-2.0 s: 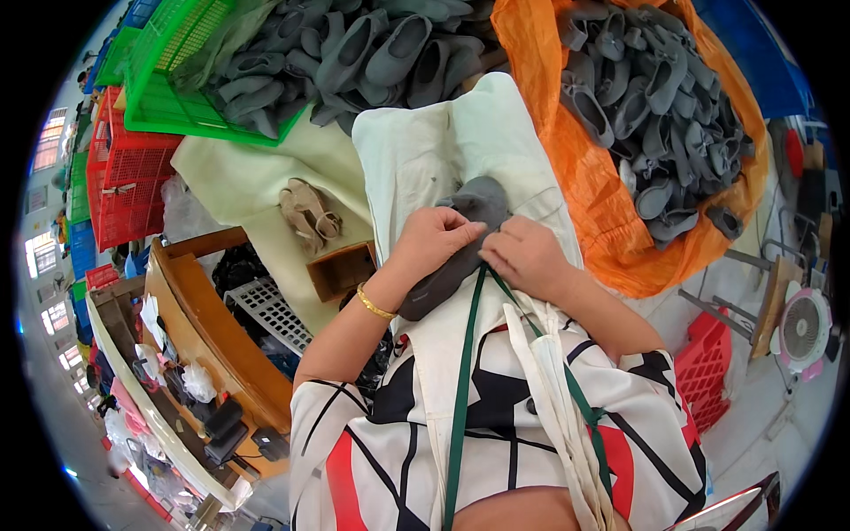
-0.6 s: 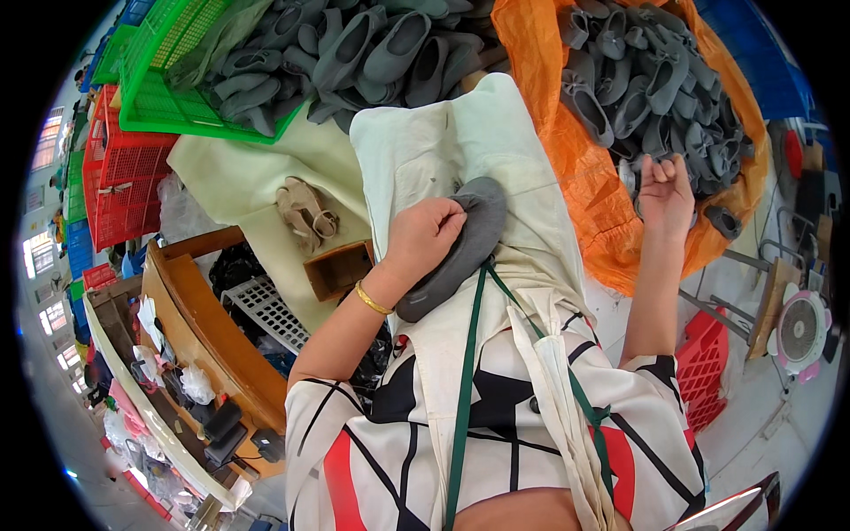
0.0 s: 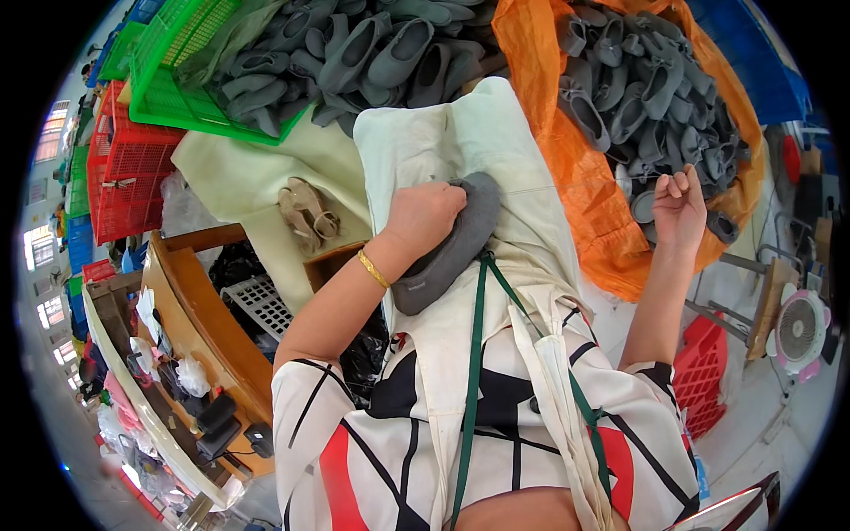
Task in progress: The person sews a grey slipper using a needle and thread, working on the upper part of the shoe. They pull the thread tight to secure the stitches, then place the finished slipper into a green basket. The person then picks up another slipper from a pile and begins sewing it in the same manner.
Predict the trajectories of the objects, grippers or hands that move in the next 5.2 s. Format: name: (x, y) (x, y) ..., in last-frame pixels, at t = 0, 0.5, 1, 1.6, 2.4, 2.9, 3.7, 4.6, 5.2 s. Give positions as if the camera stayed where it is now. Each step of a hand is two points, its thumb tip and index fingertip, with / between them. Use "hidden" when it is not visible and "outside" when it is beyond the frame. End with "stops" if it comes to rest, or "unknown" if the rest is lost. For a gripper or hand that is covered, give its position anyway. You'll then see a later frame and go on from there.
grey slipper with bow: (452, 244) (451, 245) (449, 248) (451, 246) (450, 249) (449, 249) (449, 248) (460, 240) (451, 212)
sewing needle with thread: (672, 178) (678, 152) (489, 203) (499, 205) hidden hidden hidden (498, 219) (705, 202)
thread snips on green strap: (486, 255) (486, 255) (486, 255) (507, 254) (478, 202) (478, 202) (478, 203) (481, 231) (483, 248)
left hand: (459, 204)/(454, 207) (460, 200)/(457, 200) (460, 197)/(459, 199) (459, 192)/(459, 196) (459, 194)/(458, 199) (459, 194)/(458, 199) (459, 192)/(459, 199) (466, 231)/(461, 226) (461, 242)/(454, 236)
right hand: (692, 172)/(686, 169) (702, 153)/(698, 152) (493, 216)/(505, 206) (520, 264)/(525, 250) (479, 207)/(498, 200) (480, 205)/(499, 199) (478, 205)/(497, 198) (512, 222)/(516, 215) (705, 192)/(703, 192)

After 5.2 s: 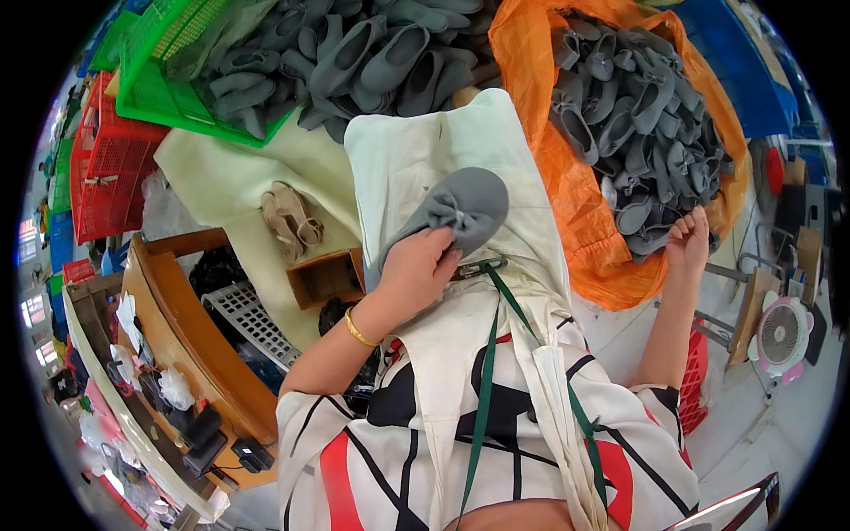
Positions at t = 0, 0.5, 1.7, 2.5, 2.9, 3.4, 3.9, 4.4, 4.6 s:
grey slipper with bow: (445, 226) (434, 246) (711, 71) hidden hidden hidden hidden hidden hidden
plain grey slipper: (396, 58) (396, 58) (396, 58) (396, 58) (396, 58) (396, 58) (405, 87) (350, 126) (352, 119)
plain grey slipper: (343, 60) (343, 60) (343, 60) (343, 60) (343, 60) (343, 60) (371, 68) (316, 61) (316, 61)
left hand: (455, 256)/(448, 250) (436, 261)/(447, 242) (394, 213)/(404, 211) (357, 214)/(361, 214) (333, 146)/(337, 147) (356, 20)/(352, 20) (398, 36)/(384, 41) (407, 128)/(400, 113) (409, 125)/(404, 112)
right hand: (691, 206)/(689, 207) (475, 249)/(503, 241) (656, 147)/(632, 143) (531, 125)/(523, 131) (472, 74)/(470, 82) (466, 64)/(471, 55) (448, 90)/(453, 80) (458, 140)/(472, 141) (464, 66)/(477, 74)

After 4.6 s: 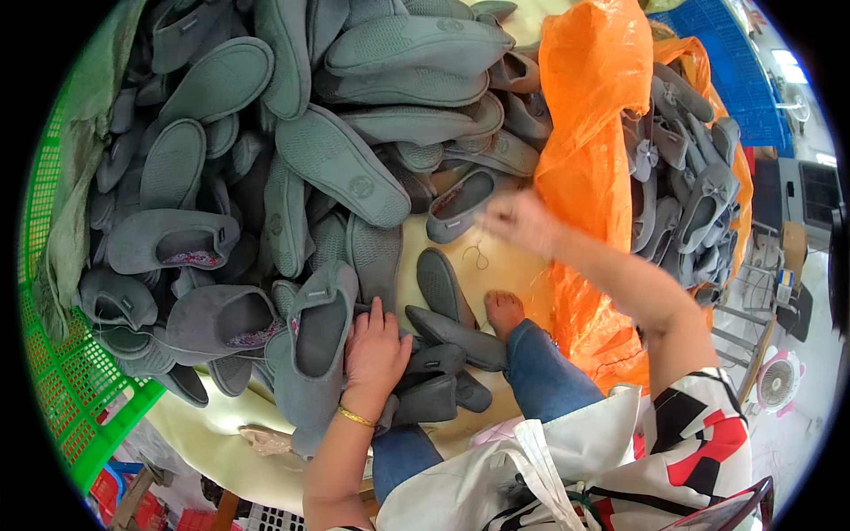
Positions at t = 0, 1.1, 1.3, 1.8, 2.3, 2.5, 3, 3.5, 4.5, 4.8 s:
sewing needle with thread: hidden hidden hidden hidden hidden (385, 280) (390, 296) (382, 299) hidden hidden
orange woven sack of slippers: (635, 192) (635, 192) (635, 192) (635, 192) (635, 192) (635, 192) (642, 176) (642, 177) (620, 100) (620, 100)
plain grey slipper: (465, 203) (466, 208) (448, 217) (376, 333) (394, 306) stops
plain grey slipper: (527, 119) (523, 118) (516, 131) (460, 265) (478, 242) stops
plain grey slipper: (515, 70) (515, 70) (515, 70) (515, 70) (515, 70) (515, 70) (515, 70) (515, 70) (502, 133) (451, 209)
left hand: (408, 343)/(391, 318) (491, 206)/(485, 177) (470, 221)/(469, 195) (411, 367)/(411, 338) (443, 298)/(446, 292) (398, 285)/(412, 291) (396, 292)/(408, 302) (387, 297)/(399, 304) (367, 326)/(377, 334) (379, 338)/(389, 345)
right hand: (479, 227)/(499, 233) (513, 133)/(519, 126) (512, 150)/(513, 148) (471, 316)/(479, 304) (453, 312)/(436, 268) (445, 215)/(439, 188) (562, 137)/(569, 135) (552, 136)/(554, 116) (474, 96)/(478, 81) (460, 248)/(461, 231)

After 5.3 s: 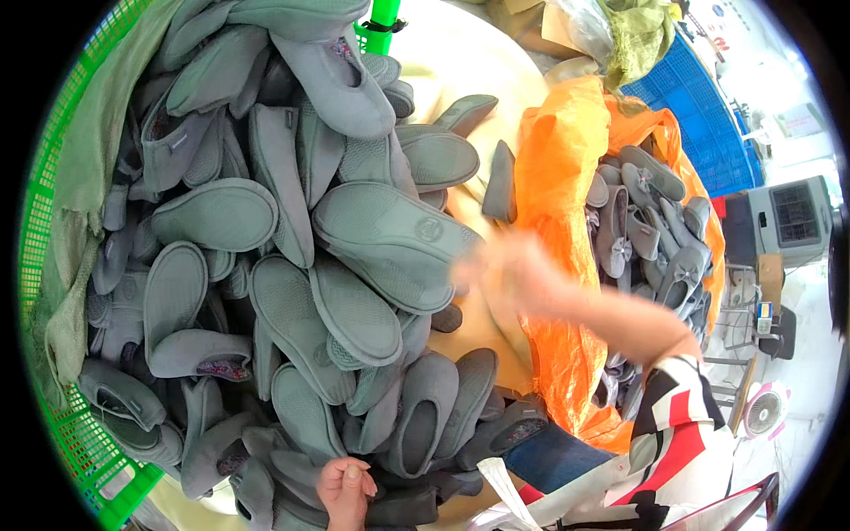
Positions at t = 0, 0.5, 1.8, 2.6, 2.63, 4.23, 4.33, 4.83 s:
orange woven sack of slippers: (615, 259) (615, 259) (615, 259) (615, 259) (615, 259) (615, 259) (615, 259) (633, 333)
plain grey slipper: (428, 158) (435, 198) (445, 227) (445, 227) (445, 227) hidden hidden hidden
plain grey slipper: hidden hidden (438, 143) (463, 127) (459, 129) (447, 462) (463, 444) (463, 444)
left hand: (349, 468)/(360, 471) (320, 488)/(330, 487) (387, 425)/(383, 416) (387, 427)/(388, 412) (387, 427)/(388, 412) outside outside outside
right hand: (454, 282)/(455, 268) (413, 204)/(434, 168) (428, 108)/(440, 108) (450, 131)/(464, 127) (450, 132)/(463, 128) (528, 496)/(538, 427) (561, 447)/(595, 381) (566, 357)/(591, 332)

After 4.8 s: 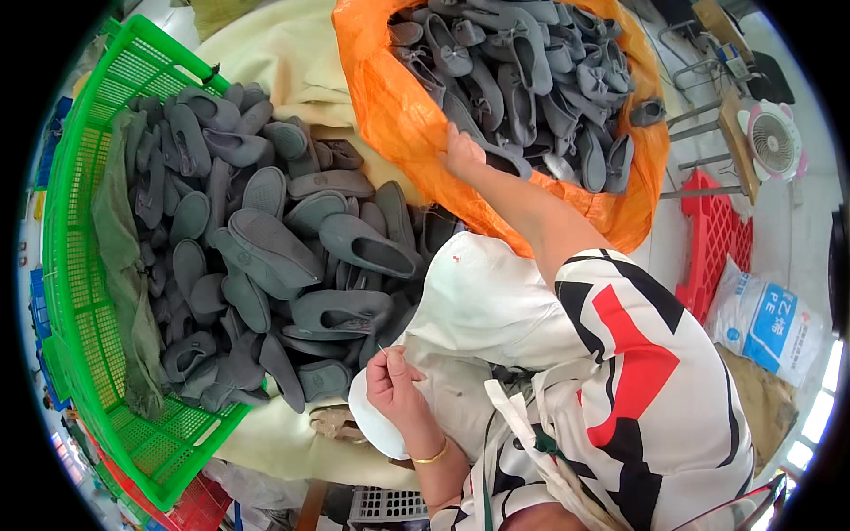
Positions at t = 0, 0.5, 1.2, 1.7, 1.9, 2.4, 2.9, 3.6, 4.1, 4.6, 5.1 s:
sewing needle with thread: (381, 346) hidden hidden (526, 386) (532, 400) (658, 160) (555, 285) hidden hidden (504, 381) (532, 365)
small grey fabric bow: hidden hidden (541, 444) (541, 444) (541, 444) (541, 444) (541, 444) (526, 437) (514, 434) (522, 441) (532, 444)
orange woven sack of slippers: (505, 106) (493, 115) (539, 138) stops
left hand: (390, 353)/(399, 350) (390, 342)/(402, 341) (394, 412)/(387, 402) (529, 403)/(484, 378) (545, 400)/(518, 372) (406, 429)/(395, 431) (408, 431)/(390, 434) (502, 412)/(497, 419) (510, 406)/(498, 392) (516, 412)/(514, 401) (517, 420)/(510, 414)
right hand: (440, 156)/(452, 127) (370, 192)/(372, 186) (516, 261)/(519, 250) (542, 379)/(535, 377) (550, 377)/(545, 382) (663, 147)/(660, 150) (557, 289)/(550, 285) (515, 379)/(514, 388) (516, 394)/(510, 385) (515, 388)/(514, 391) (533, 376)/(525, 378)

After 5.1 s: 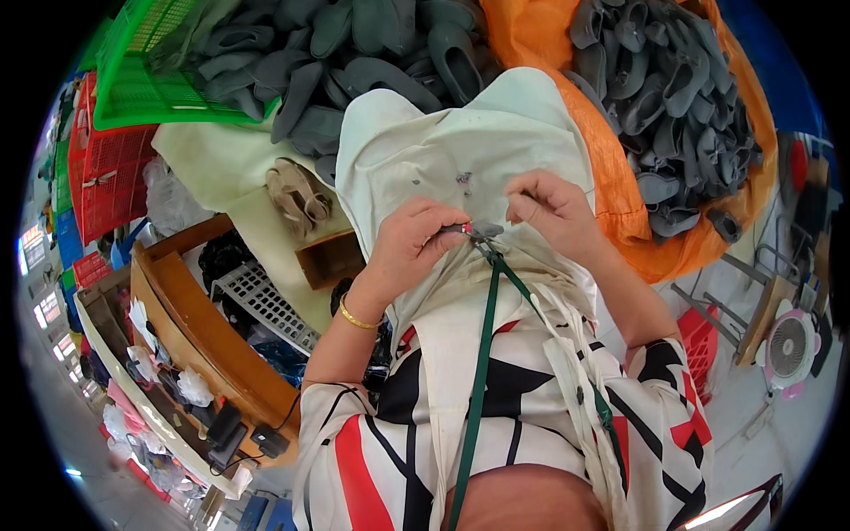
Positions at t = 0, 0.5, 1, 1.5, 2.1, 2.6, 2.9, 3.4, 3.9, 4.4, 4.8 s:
sewing needle with thread: (522, 192) (482, 242) (481, 250) (481, 261) hidden hidden hidden hidden hidden (734, 165) (578, 155)
small grey fabric bow: (474, 231) (481, 253) (482, 267) (480, 284) (485, 287) (492, 292) (499, 289) (467, 254) (481, 266) (414, 227) (415, 199)
left hand: (461, 240)/(463, 221) (458, 251)/(466, 236) (460, 265)/(471, 249) (465, 277)/(474, 262) (469, 277)/(478, 262) (471, 274)/(475, 265) (477, 266)/(478, 255) (477, 250)/(476, 239) (500, 236)/(492, 235) (434, 220)/(431, 218) (430, 203)/(428, 195)
right hand: (515, 203)/(505, 202) (504, 246)/(490, 242) (501, 254)/(488, 250) (490, 266)/(483, 268) (499, 263)/(484, 264) (481, 254)/(465, 231) (483, 258)/(461, 223) (489, 242)/(500, 242) (591, 172)/(586, 179) (762, 152)/(761, 173) (584, 146)/(584, 134)

